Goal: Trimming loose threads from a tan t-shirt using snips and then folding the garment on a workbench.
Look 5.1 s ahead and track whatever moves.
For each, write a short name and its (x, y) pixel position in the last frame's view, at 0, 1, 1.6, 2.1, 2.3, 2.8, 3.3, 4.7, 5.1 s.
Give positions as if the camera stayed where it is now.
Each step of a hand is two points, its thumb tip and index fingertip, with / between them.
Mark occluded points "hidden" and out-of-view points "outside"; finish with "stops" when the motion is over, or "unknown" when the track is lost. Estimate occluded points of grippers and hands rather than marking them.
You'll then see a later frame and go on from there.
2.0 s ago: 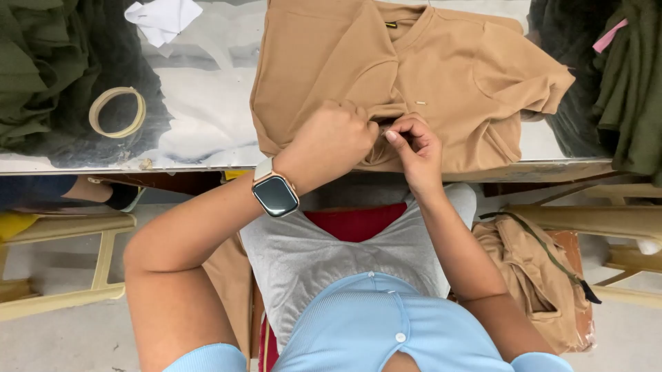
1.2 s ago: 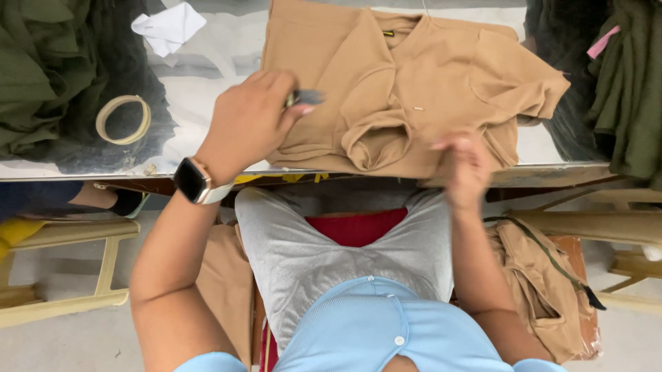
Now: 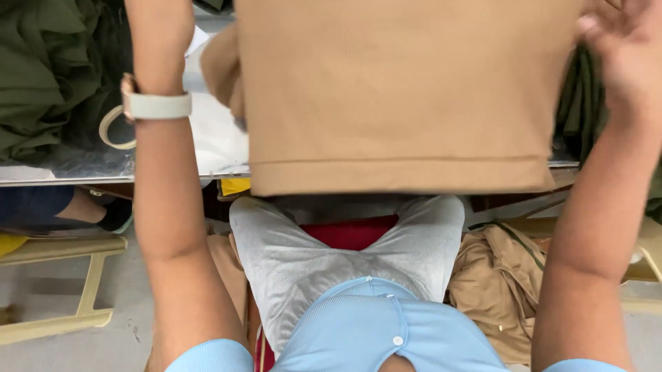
tan t-shirt: (398, 88) (389, 93) (385, 94) (386, 96) (386, 97) (390, 95) (367, 101) (372, 101) (386, 116)
black thread snips: hidden (326, 172) (341, 157) (316, 167) (318, 167) (361, 153) (196, 169) (423, 168) (245, 162)
right hand: (584, 24)/outside (431, 121)/(427, 120) (368, 158)/(366, 147) (378, 150)/(378, 150) (380, 152)/(379, 151) (369, 156)/(370, 154) (490, 153)/(522, 150) (436, 162)/(450, 145) (511, 148)/(506, 130)

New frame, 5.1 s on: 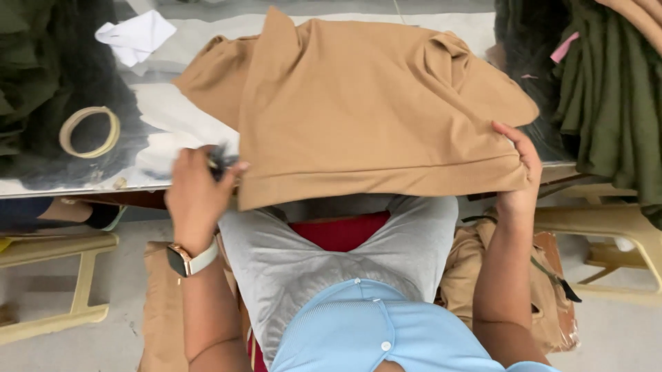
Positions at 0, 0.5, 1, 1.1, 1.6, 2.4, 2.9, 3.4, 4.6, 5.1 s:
tan t-shirt: (367, 114) (369, 79) (332, 44) (322, 76) (326, 84) (339, 102) (340, 92) (328, 88) (343, 94) (342, 90)
black thread snips: (219, 162) (148, 127) outside (75, 130) (242, 89) (160, 80) stops
left hand: (251, 165)/(219, 147) outside/(150, 8) (56, 39)/(35, 55) (109, 121)/(97, 134) (247, 95)/(250, 83) outside outside/(258, 14) outside/(253, 10) outside/(280, 6) outside/(262, 1)

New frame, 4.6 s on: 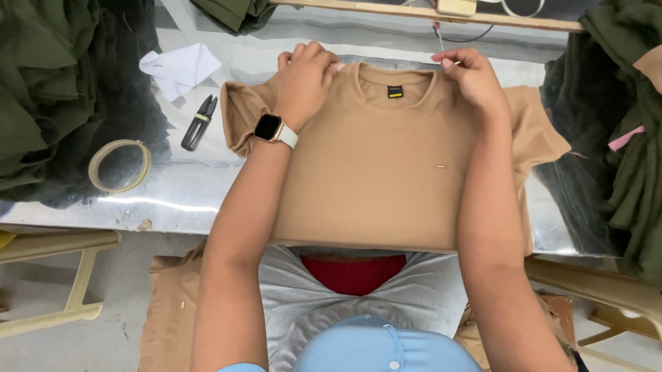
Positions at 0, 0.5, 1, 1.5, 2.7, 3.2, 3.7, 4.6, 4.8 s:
black thread snips: (199, 122) (199, 122) (199, 122) (199, 122) (199, 122) (199, 122) (199, 122) (192, 88) (261, 44)
left hand: (337, 64)/(335, 67) (325, 60)/(318, 63) (328, 58)/(318, 66) (335, 72)/(322, 69) (335, 73)/(322, 70) (335, 73)/(323, 71) (335, 72)/(323, 69) (181, 92)/(183, 92) (256, 55)/(266, 44)
right hand: (444, 63)/(434, 60) (447, 59)/(450, 60) (443, 62)/(447, 62) (379, 85)/(372, 82) (386, 89)/(384, 91) (397, 85)/(394, 83) (399, 91)/(397, 92) (391, 86)/(387, 78) (394, 79)/(390, 76)

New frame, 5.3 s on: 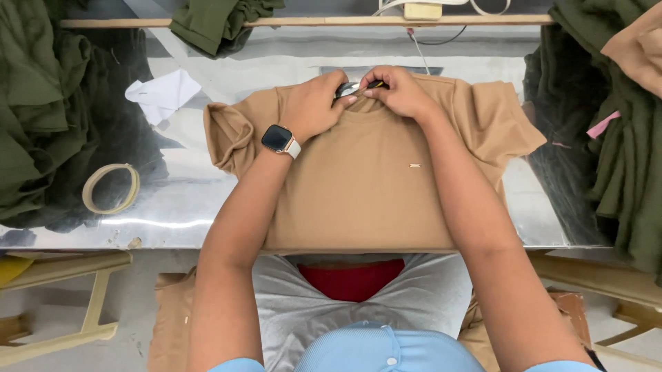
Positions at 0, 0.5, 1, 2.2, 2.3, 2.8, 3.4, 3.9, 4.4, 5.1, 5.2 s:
black thread snips: (346, 90) (354, 93) (353, 92) (355, 89) (333, 85) (234, 69) (221, 83) stops
left hand: (348, 97)/(341, 90) (351, 96)/(344, 93) (350, 95)/(342, 92) (352, 93)/(342, 90) (335, 78)/(327, 71) (235, 71)/(227, 63) (332, 93)/(325, 87) (329, 81)/(323, 86) (329, 79)/(323, 85) (328, 80)/(319, 80) (328, 80)/(318, 80)
right hand: (366, 92)/(359, 89) (366, 90)/(359, 90) (365, 90)/(360, 91) (365, 92)/(360, 90) (370, 93)/(363, 84) (363, 98)/(364, 78) (340, 100)/(358, 82) (343, 98)/(354, 61) (343, 98)/(349, 68) (341, 100)/(343, 62) (341, 100)/(345, 58)

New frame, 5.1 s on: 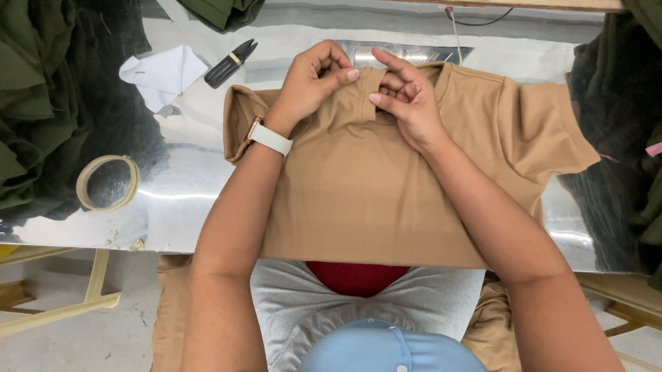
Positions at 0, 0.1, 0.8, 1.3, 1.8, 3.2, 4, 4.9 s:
black thread snips: (230, 64) (230, 64) (230, 64) (230, 64) (230, 64) (230, 64) (230, 64) (364, 89)
roll of masking tape: (107, 183) (107, 183) (107, 183) (107, 183) (107, 183) (388, 84) (383, 95) (383, 97)
left hand: (357, 72)/(346, 72) (357, 71)/(345, 71) (343, 80)/(323, 81) (321, 64)/(303, 69) (321, 65)/(299, 66) (382, 103)/(375, 103) (320, 64)/(312, 54) (368, 96)/(353, 81)
right hand: (371, 97)/(376, 50) (371, 97)/(378, 45) (372, 94)/(392, 34) (384, 82)/(374, 70) (350, 108)/(348, 79) (392, 78)/(394, 69) (403, 68)/(396, 71) (389, 75)/(387, 75)

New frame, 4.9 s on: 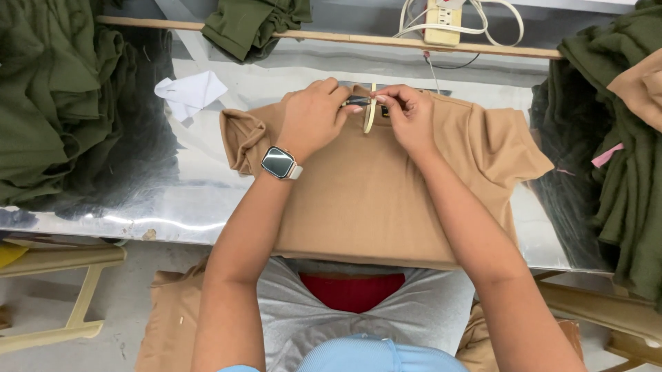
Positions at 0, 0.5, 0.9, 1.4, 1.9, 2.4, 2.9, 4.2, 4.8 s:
black thread snips: (355, 101) (361, 103) (346, 90) (359, 114) (306, 62) (311, 67) (316, 75) (309, 72) (308, 69)
roll of masking tape: (370, 109) (369, 110) (358, 71) (241, 75) stops
left hand: (359, 108)/(347, 98) (363, 107)/(351, 101) (341, 101)/(342, 91) (342, 116)/(373, 107) (332, 66)/(332, 64) (333, 80)/(330, 78) (332, 84)/(332, 84) (323, 72)/(322, 73) (326, 74)/(322, 71)
right hand: (376, 94)/(373, 94) (375, 95)/(373, 97) (399, 79)/(400, 78) (374, 112)/(371, 106) (370, 93)/(376, 93) (345, 101)/(350, 66) (344, 102)/(345, 68) (337, 81)/(342, 73) (338, 84)/(343, 73)

